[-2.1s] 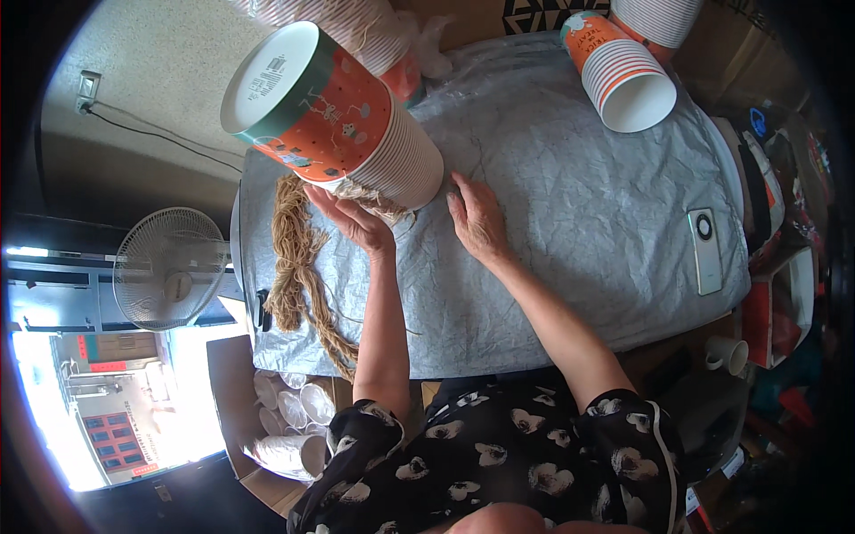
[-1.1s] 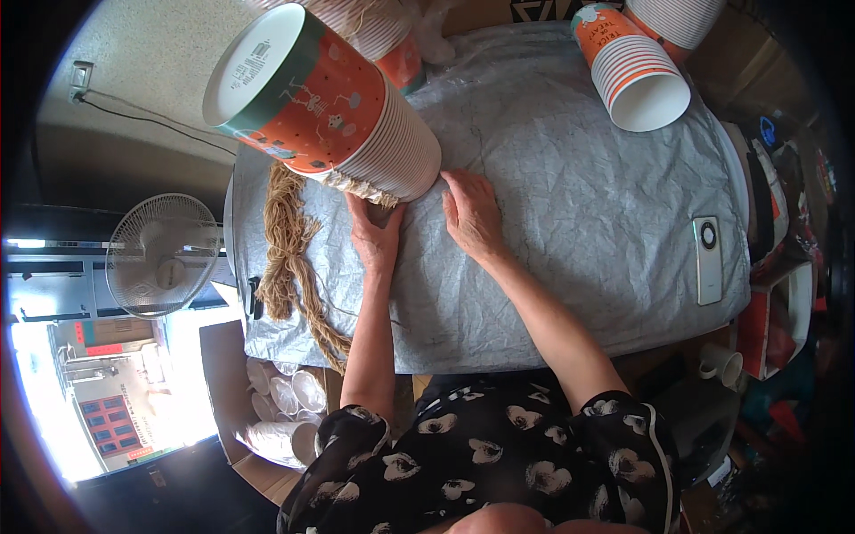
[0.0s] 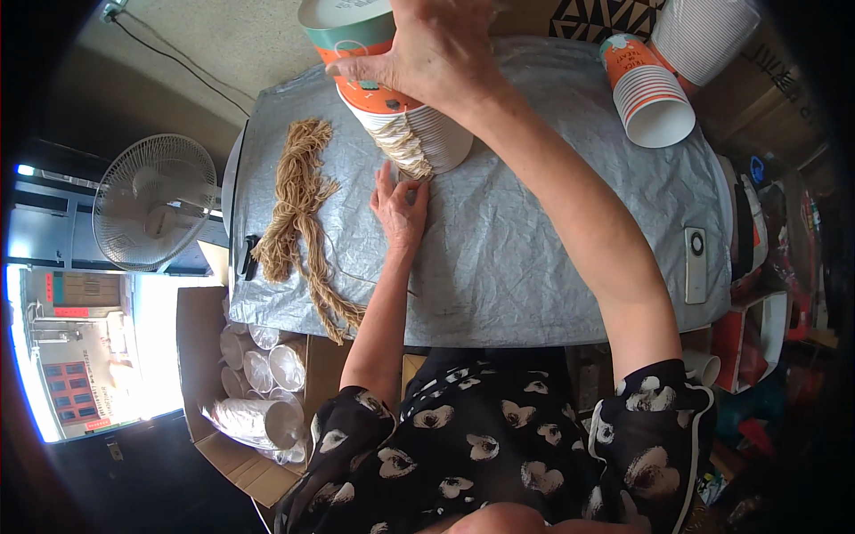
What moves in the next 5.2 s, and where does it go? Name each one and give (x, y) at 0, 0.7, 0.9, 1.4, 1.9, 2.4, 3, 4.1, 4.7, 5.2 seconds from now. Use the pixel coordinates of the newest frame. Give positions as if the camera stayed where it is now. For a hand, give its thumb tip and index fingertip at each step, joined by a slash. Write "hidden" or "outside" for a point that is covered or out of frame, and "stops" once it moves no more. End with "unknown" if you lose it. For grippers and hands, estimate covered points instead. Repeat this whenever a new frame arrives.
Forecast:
orange paper bucket: (660, 123) (660, 123) (660, 123) (654, 120) (671, 105) (680, 143) (599, 209) (501, 346) (474, 343) (469, 347)
left hand: (424, 185)/(416, 183) (422, 184)/(414, 183) (418, 199)/(411, 195) (408, 226)/(407, 213) (408, 225)/(408, 213) (407, 224)/(407, 212) (408, 222)/(407, 211) (464, 337)/(468, 295) (459, 377)/(449, 338) (464, 295)/(471, 274)
right hand: (343, 61)/outside (352, 52)/outside (440, 144)/(479, 80) (658, 99)/(652, 104) (648, 105)/(650, 112) (688, 143)/(688, 142) (583, 252)/(590, 245) (538, 335)/(572, 285) (479, 392)/(547, 310) (462, 410)/(495, 354)

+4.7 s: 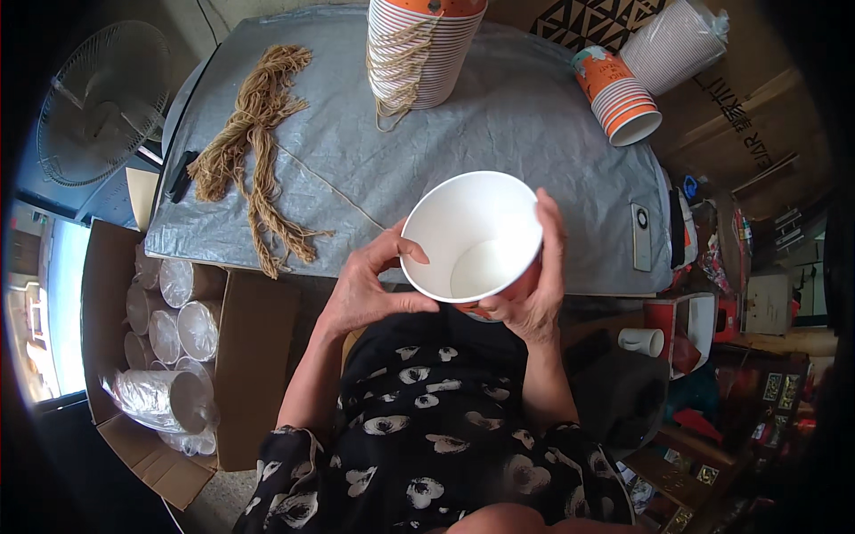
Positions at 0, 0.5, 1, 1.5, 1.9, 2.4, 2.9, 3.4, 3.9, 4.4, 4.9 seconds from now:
orange paper bucket: (473, 240) (455, 256) (459, 258) (455, 259) (453, 261) (483, 186) (475, 177) stops
single twine strand: (334, 188) (334, 188) (334, 188) (334, 188) (334, 188) (334, 188) (334, 188) (320, 176) (346, 216) (391, 242) (412, 237)
left hand: (434, 306)/(425, 255) (441, 214)/(445, 199) (450, 210)/(455, 207) (448, 208)/(452, 209) (443, 207)/(446, 213) (328, 271)/(335, 272) (302, 300)/(301, 294) (384, 228)/(383, 222) (444, 292)/(443, 281) (461, 298)/(460, 278) (446, 296)/(442, 276)
right hand: (476, 304)/(553, 206) (447, 339)/(499, 252) (452, 344)/(502, 258) (449, 345)/(497, 257) (448, 343)/(497, 264) (473, 250)/(519, 237) (508, 238)/(509, 230) (486, 241)/(485, 243) (480, 253)/(470, 248) (470, 305)/(455, 302) (460, 308)/(457, 303)

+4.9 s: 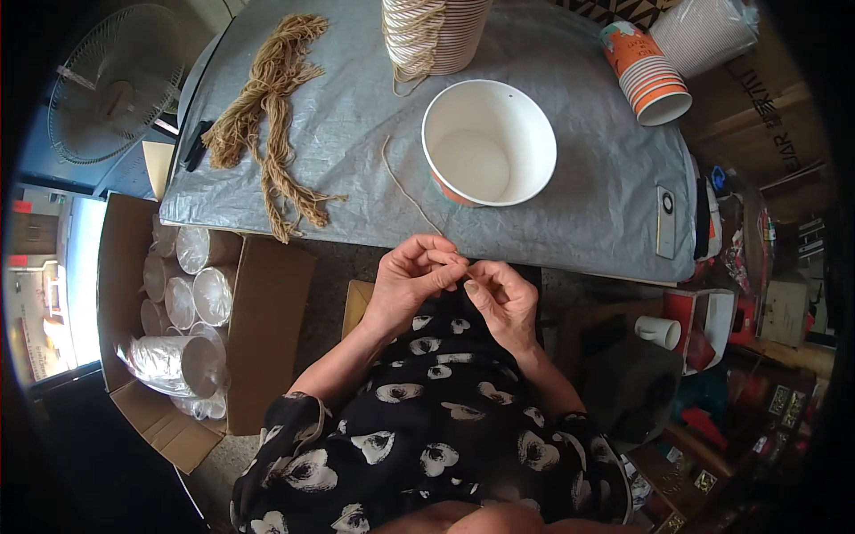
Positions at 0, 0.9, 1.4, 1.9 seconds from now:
single twine strand: (417, 204) (513, 244) (500, 234) hidden
left hand: (455, 267)/(452, 246) (448, 299)/(442, 312) (397, 301)/(387, 314) (571, 317)/(557, 297)
right hand: (469, 280)/(467, 275) (465, 321)/(465, 315) (439, 267)/(446, 267) (500, 358)/(507, 350)

